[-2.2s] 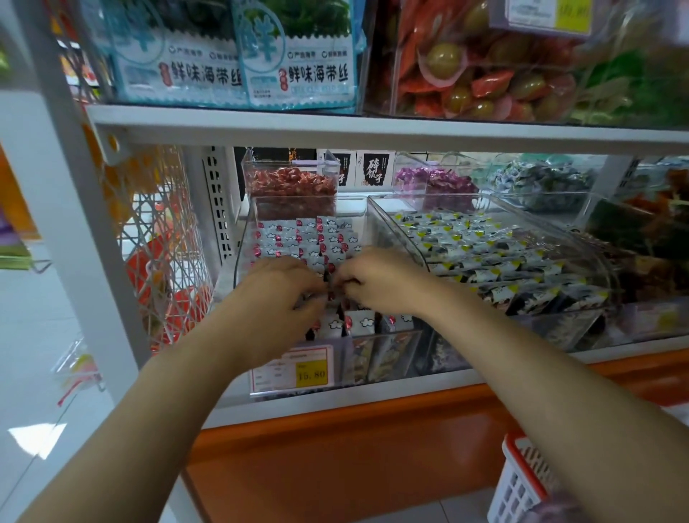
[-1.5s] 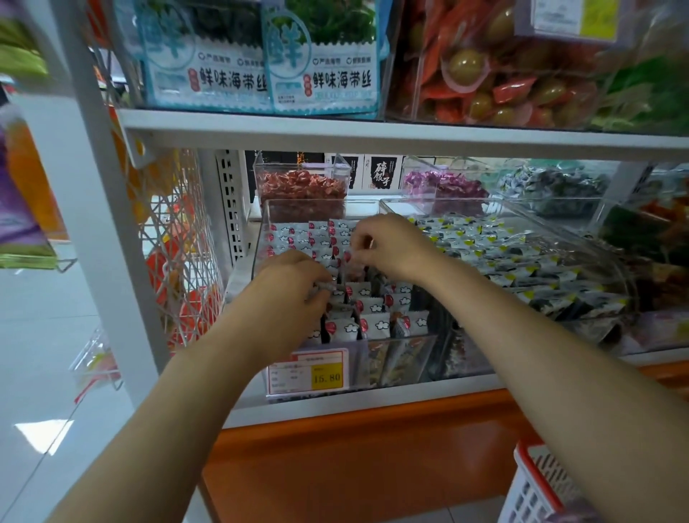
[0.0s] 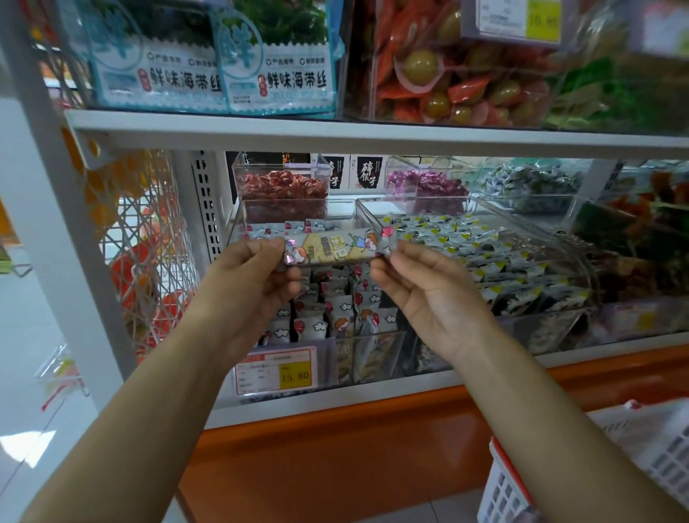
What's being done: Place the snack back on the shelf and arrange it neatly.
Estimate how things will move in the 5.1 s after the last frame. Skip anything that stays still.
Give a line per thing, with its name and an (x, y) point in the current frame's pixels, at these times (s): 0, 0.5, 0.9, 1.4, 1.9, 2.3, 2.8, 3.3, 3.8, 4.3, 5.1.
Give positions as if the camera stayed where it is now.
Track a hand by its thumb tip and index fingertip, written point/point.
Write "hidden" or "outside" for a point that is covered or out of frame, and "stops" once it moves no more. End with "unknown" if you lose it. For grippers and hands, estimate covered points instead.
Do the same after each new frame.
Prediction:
white and yellow cartoon snack bar: (338, 247) (348, 244) (345, 254) (352, 278) (329, 279) (335, 260) (396, 237) (367, 238) (332, 269) hidden hidden
left hand: (281, 239)/(281, 256) (298, 258)/(296, 235) (312, 252)/(319, 245) (328, 275)/(323, 267) (304, 253)/(303, 272) (300, 242)/(306, 255) (344, 270)/(343, 257) (345, 297)/(336, 287) (346, 307)/(336, 279) (318, 290)/(311, 267) (287, 268)/(298, 248)
right hand: (387, 257)/(383, 244) (403, 250)/(403, 244) (388, 256)/(379, 242) (380, 247)/(371, 255) (358, 259)/(349, 261) (367, 248)/(353, 238) (410, 228)/(416, 220) (365, 228)/(373, 219) (318, 269)/(319, 245) (341, 253)/(315, 263) (328, 251)/(328, 254)

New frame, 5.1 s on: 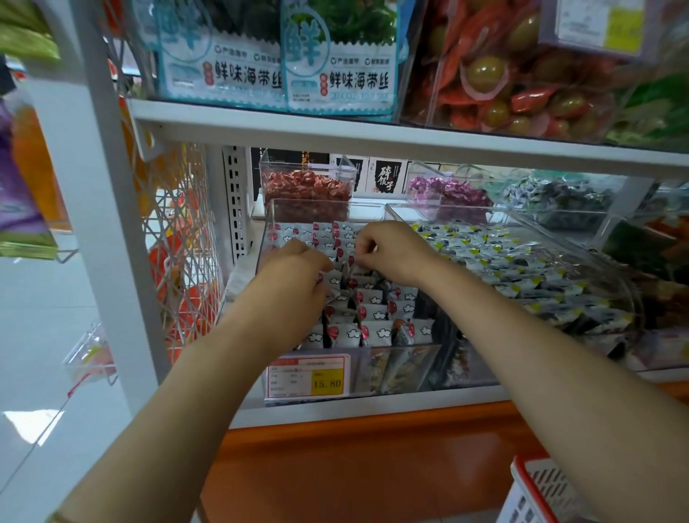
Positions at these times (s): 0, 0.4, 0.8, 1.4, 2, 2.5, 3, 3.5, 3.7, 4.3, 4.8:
white and yellow cartoon snack bar: (357, 262) (368, 248) (388, 239) (406, 253) (391, 251) (409, 255) (399, 268) (411, 285) (395, 294) (451, 243) (442, 246)
left hand: (322, 271)/(333, 251) (321, 265)/(327, 237) (326, 263)/(330, 232) (344, 247)/(345, 236) (328, 245)/(342, 270) (357, 267)/(366, 277) (372, 272)/(367, 239) (395, 285)/(381, 265) (379, 267)/(366, 279) (332, 229)/(332, 219) (371, 284)/(357, 278)
right hand: (359, 255)/(360, 259) (385, 216)/(384, 222) (415, 215)/(419, 220) (457, 244)/(453, 250) (446, 263)/(444, 257) (458, 257)/(458, 255) (434, 262)/(430, 247) (437, 258)/(438, 275) (420, 266)/(419, 277) (467, 231)/(467, 235) (458, 232)/(457, 234)

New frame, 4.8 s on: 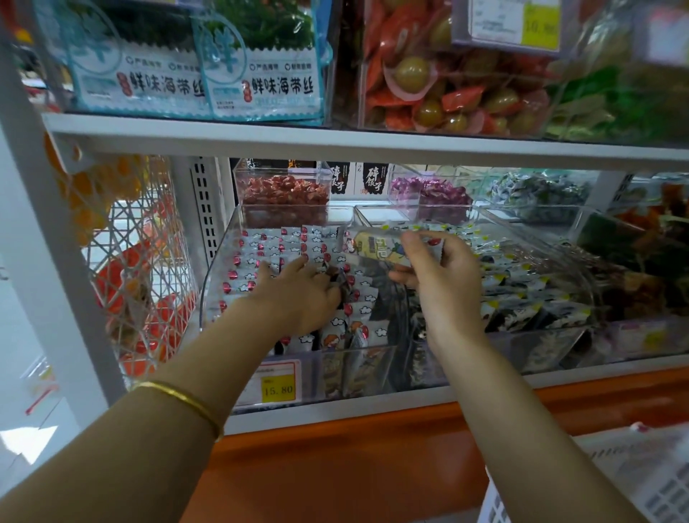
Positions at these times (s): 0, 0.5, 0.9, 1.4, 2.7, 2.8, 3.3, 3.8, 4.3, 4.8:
white and yellow cartoon snack bar: (394, 247) (322, 260) (313, 273) hidden hidden hidden hidden hidden hidden hidden
white and yellow cartoon snack bar: hidden hidden hidden (312, 254) (342, 249) (342, 251) (345, 278) (329, 293) (344, 290) (333, 258)
left hand: (333, 287)/(323, 281) (323, 298)/(327, 287) (315, 291)/(320, 278) (301, 293)/(287, 305) (298, 230)/(300, 248) (307, 247)/(297, 251) (325, 273)/(323, 261) (301, 274)/(305, 289) (317, 282)/(323, 263) (292, 248)/(307, 257)
right hand: (407, 232)/(409, 234) (306, 251)/(319, 229) (321, 261)/(306, 267) (312, 254)/(311, 255) (388, 254)/(386, 249) (388, 245)/(382, 248) (362, 237)/(364, 266) (353, 253)/(345, 269) (369, 267)/(362, 285) (339, 268)/(344, 233)

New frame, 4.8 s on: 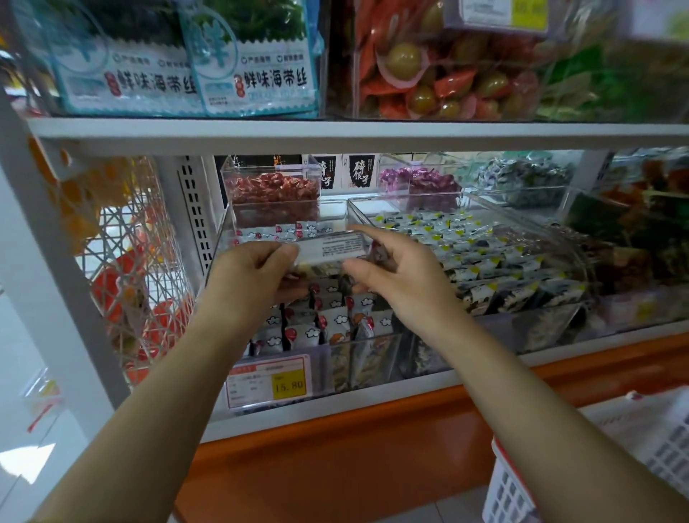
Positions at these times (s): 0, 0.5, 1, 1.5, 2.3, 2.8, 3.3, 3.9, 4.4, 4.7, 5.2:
white and yellow cartoon snack bar: (334, 251) (377, 225) (328, 241) hidden hidden hidden hidden hidden hidden hidden hidden
white and yellow cartoon snack bar: hidden hidden hidden hidden (310, 242) (353, 265) (328, 253) (352, 249) (349, 258) (350, 267) (351, 286)
left hand: (293, 244)/(308, 252) (329, 257)/(318, 266) (328, 274)/(320, 283) (307, 276)/(297, 266) (296, 274)/(289, 274) (290, 251)/(286, 234) (272, 239)/(278, 268) (310, 268)/(305, 236) (318, 252)/(317, 236) (319, 259)/(322, 241) (323, 268)/(318, 290)
right hand: (342, 261)/(343, 226) (380, 215)/(400, 203) (314, 240)/(319, 225) (321, 226)/(303, 232) (312, 232)/(314, 236) (393, 235)/(394, 238) (379, 250)/(374, 247) (402, 254)/(403, 245) (381, 258)/(374, 230) (377, 248)/(375, 252) (373, 251)/(369, 264)

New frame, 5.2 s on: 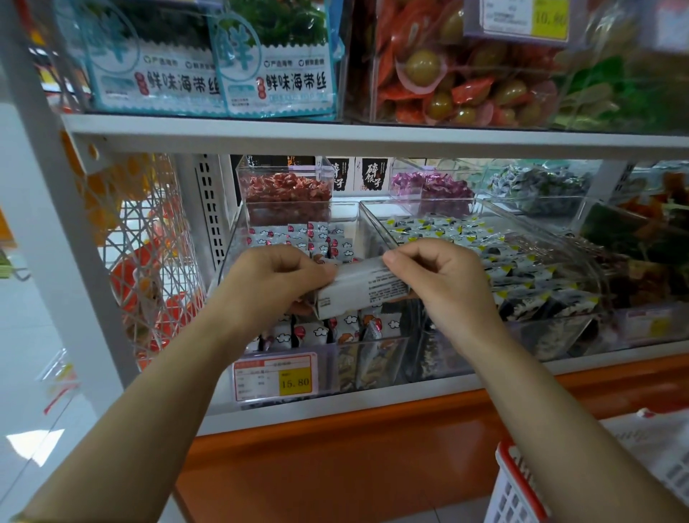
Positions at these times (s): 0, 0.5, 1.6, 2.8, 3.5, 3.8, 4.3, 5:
white and yellow cartoon snack bar: (361, 287) (358, 284) (400, 240) (323, 238) hidden hidden hidden hidden
white and yellow cartoon snack bar: hidden hidden hidden hidden (317, 237) (323, 224) (361, 246) (351, 255)
left hand: (334, 269)/(328, 289) (338, 284)/(337, 265) (324, 248)/(316, 252) (341, 273)/(333, 268) (326, 282)/(309, 263) (320, 273)/(306, 273) (311, 254)/(308, 240) (298, 250)/(310, 267)
right hand: (384, 254)/(379, 266) (387, 256)/(381, 273) (407, 232)/(421, 225) (313, 242)/(314, 235) (322, 233)/(321, 237) (331, 200)/(331, 202) (407, 230)/(404, 233) (404, 249)/(395, 253)

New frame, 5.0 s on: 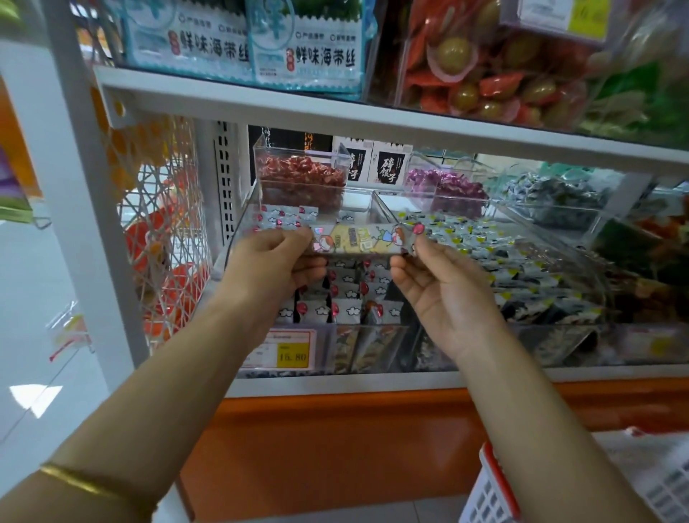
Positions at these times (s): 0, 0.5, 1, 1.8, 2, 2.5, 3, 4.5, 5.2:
white and yellow cartoon snack bar: (361, 238) (359, 251) (367, 257) (361, 277) (363, 275) (358, 263) (400, 211) hidden hidden
left hand: (309, 228)/(319, 246) (303, 228)/(310, 242) (335, 251)/(341, 238) (342, 246)/(334, 260) (339, 260)/(341, 245) (331, 248)/(336, 252) (323, 223)/(322, 217) (314, 235)/(303, 249) (314, 234)/(300, 244)
right hand: (414, 238)/(404, 240) (411, 247)/(399, 240) (389, 250)/(390, 246) (386, 253)/(384, 271) (386, 261)/(382, 275) (398, 256)/(380, 253) (410, 206)/(426, 199) (343, 197)/(331, 193) (351, 172)/(353, 170)

